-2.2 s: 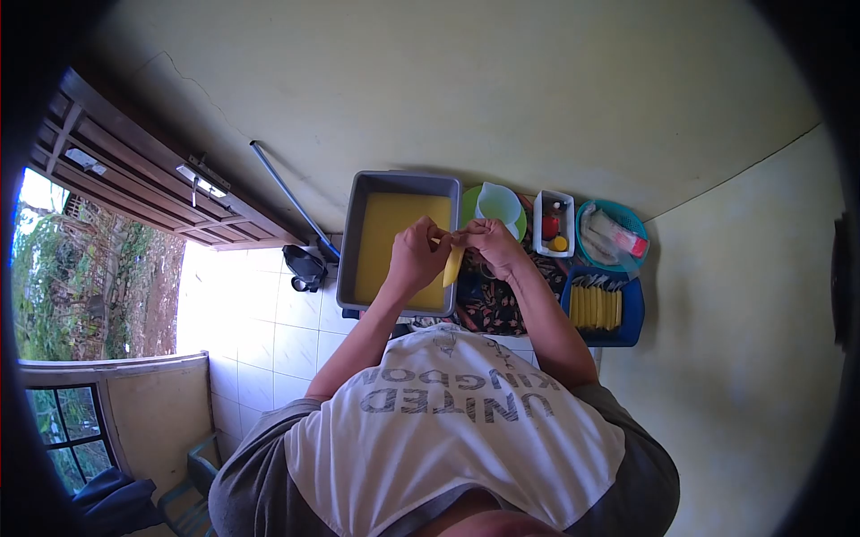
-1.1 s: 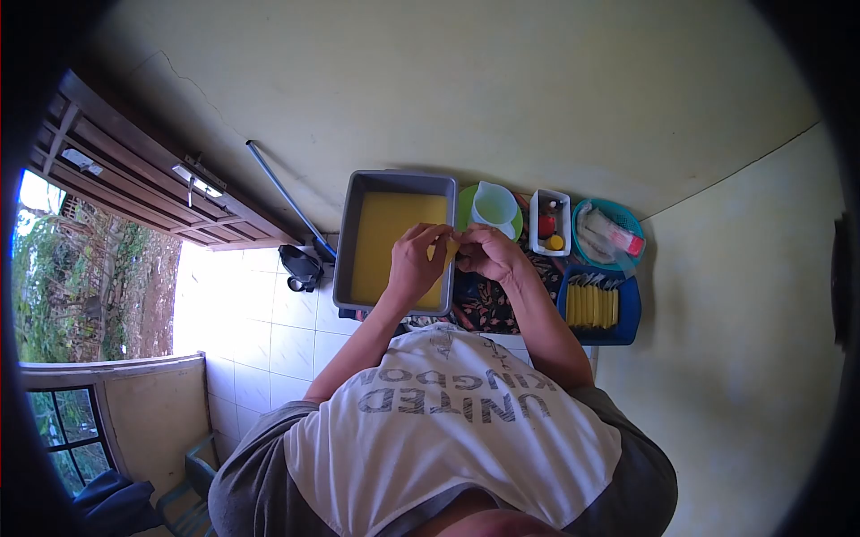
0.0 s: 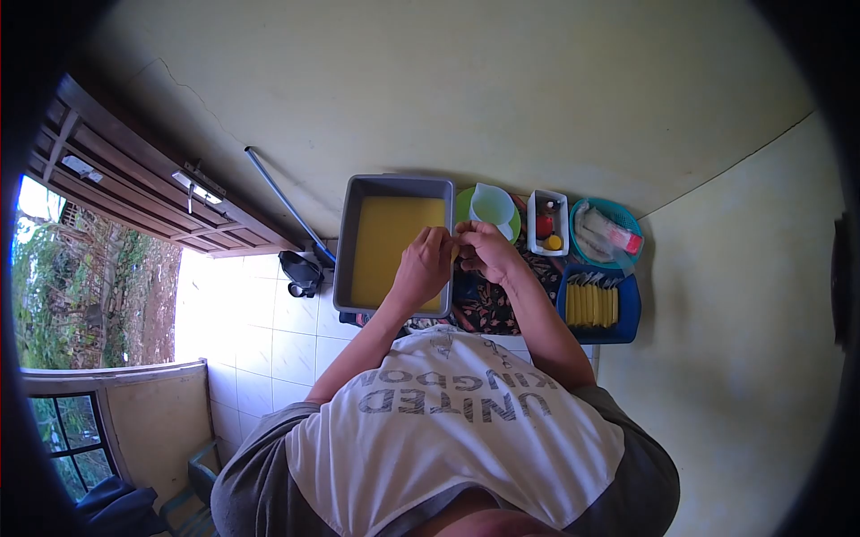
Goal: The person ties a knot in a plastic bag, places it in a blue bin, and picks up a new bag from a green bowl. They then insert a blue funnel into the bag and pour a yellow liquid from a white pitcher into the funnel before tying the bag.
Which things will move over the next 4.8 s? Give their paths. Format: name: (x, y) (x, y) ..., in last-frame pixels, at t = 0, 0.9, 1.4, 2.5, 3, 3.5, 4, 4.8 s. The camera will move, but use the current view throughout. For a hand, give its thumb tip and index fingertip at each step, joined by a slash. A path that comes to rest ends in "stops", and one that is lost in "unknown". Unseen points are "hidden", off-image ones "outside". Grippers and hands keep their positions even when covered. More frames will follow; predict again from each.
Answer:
yellow filled plastic tube bag: (451, 255) (451, 256) (449, 261) (450, 262) (452, 273) (464, 275) (462, 272) (467, 260)
left hand: (447, 243)/(446, 241) (446, 238)/(446, 230) (451, 234)/(448, 234) (450, 224)/(448, 227) (446, 216)/(445, 222) (450, 214)/(448, 221) (434, 215)/(440, 224) (425, 202)/(434, 206)

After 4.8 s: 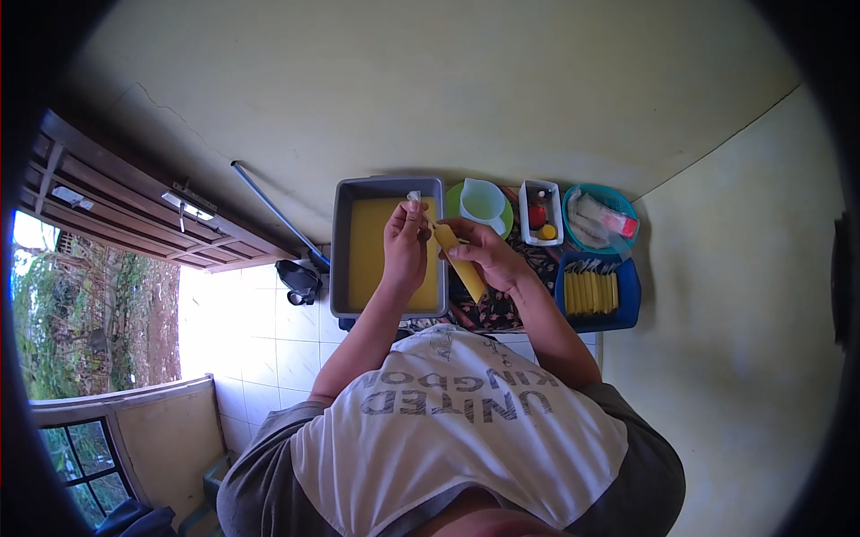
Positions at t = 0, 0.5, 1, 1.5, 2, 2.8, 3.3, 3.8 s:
yellow filled plastic tube bag: (458, 260) (552, 294) (608, 289) (598, 291) (605, 288) hidden hidden hidden
clear plastic tube bag: hidden hidden hidden hidden hidden (580, 229) (592, 223) (620, 202)
left hand: (411, 205)/(420, 208) (482, 272)/(481, 273) (491, 288)/(487, 288) (493, 287)/(488, 287) (502, 281)/(498, 280) (576, 256)/(574, 252) (587, 234)/(585, 219) (604, 217)/(604, 215)
right hand: (451, 245)/(440, 229) (552, 286)/(553, 280) (603, 286)/(612, 282) (595, 281)/(599, 278) (606, 272)/(610, 269) (577, 235)/(578, 227) (590, 224)/(593, 221) (643, 203)/(649, 190)

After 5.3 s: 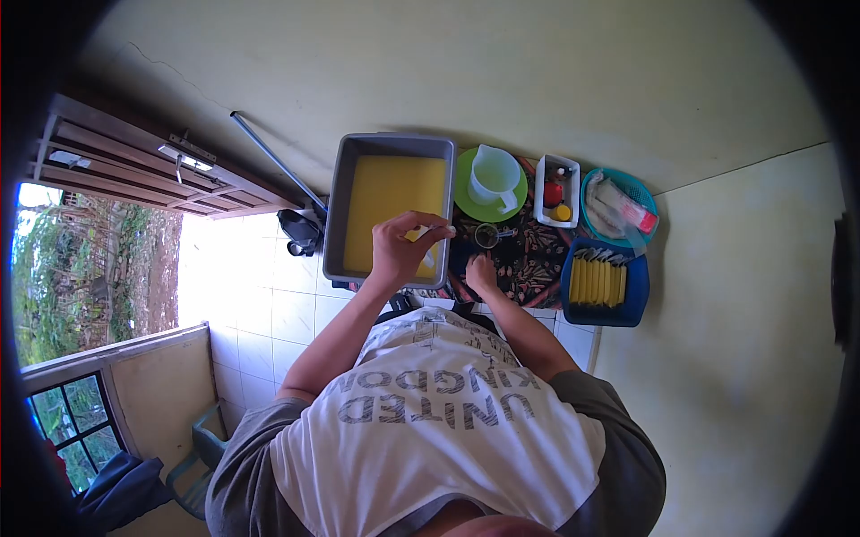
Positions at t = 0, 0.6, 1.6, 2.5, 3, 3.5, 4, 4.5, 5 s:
clear plastic tube bag: (434, 248) (448, 224) (451, 226) (420, 245) (395, 261) (371, 278) hidden hidden hidden
blue plastic funnel: (464, 259) (505, 219) (489, 214) (448, 224) (411, 246) (401, 269) (382, 275) (358, 259) (342, 247)
translucent white pitcher: (494, 175) (494, 175) (494, 175) (494, 175) (494, 175) (415, 166) (394, 179) (395, 200) (398, 227)
left hand: (448, 231)/(443, 223) (460, 221)/(454, 212) (461, 228)/(462, 208) (436, 243)/(438, 234) (406, 262)/(406, 255) (398, 280)/(395, 270) (377, 287)/(375, 276) (361, 274)/(357, 263) (345, 261)/(343, 261)
right hand: (469, 254)/(475, 261) (527, 219)/(508, 244) (512, 213)/(496, 238) (475, 217)/(460, 217) (506, 184)/(503, 206) (432, 192)/(442, 184) (404, 216)/(414, 198) (408, 236)/(414, 218) (408, 270)/(417, 251)

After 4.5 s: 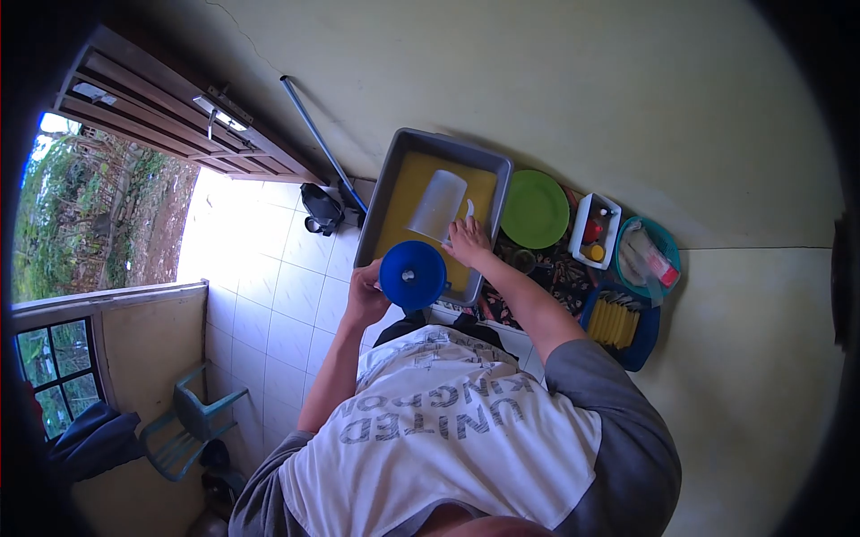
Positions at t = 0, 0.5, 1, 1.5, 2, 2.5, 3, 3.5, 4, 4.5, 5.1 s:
clear plastic tube bag: hidden hidden hidden (436, 199) (456, 213) (476, 228) (464, 224) (441, 222) stops
blue plastic funnel: (413, 275) (398, 258) (399, 240) (396, 201) (464, 191) (471, 184) (457, 177) (432, 175) (435, 177) stops
translucent white pitcher: (438, 205) (439, 236) (434, 240) (490, 192) (560, 185) (558, 198) (529, 177) (494, 171) (488, 173) (491, 173) (494, 168)
left hand: (407, 288)/(405, 275) (393, 271)/(391, 270) (397, 258)/(397, 258) (402, 227)/(400, 221) (458, 212)/(456, 201) (467, 209)/(465, 196) (454, 202)/(452, 187) (430, 201)/(426, 186) unknown
right hand: (445, 245)/(454, 228) (442, 282)/(453, 264) (450, 249)/(456, 258) (532, 193)/(516, 222) (607, 180)/(602, 212) (588, 168)/(619, 206) (532, 142)/(602, 167) (488, 136)/(557, 148) (476, 137)/(549, 139) stops

